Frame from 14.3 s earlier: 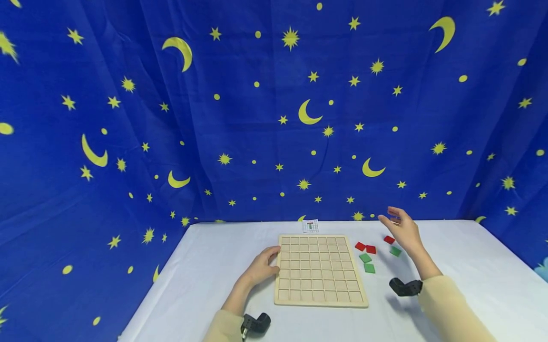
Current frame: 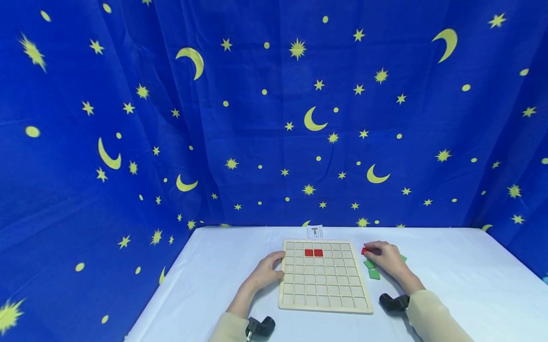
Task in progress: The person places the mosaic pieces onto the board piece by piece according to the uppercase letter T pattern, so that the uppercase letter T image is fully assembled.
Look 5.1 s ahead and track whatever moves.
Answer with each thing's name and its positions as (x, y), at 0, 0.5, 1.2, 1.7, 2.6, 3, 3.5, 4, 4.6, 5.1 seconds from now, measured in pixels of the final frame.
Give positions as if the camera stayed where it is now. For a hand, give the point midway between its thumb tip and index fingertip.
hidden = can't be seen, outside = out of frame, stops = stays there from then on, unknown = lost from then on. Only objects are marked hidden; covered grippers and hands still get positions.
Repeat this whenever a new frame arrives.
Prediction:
red square mosaic tile: (366, 251) (360, 240) (342, 235) (330, 238) (327, 249) (328, 251) stops
right hand: (363, 250) (358, 238) (340, 234) (327, 237) (324, 248) (325, 250) (325, 251) (324, 251) (329, 231) (365, 232)

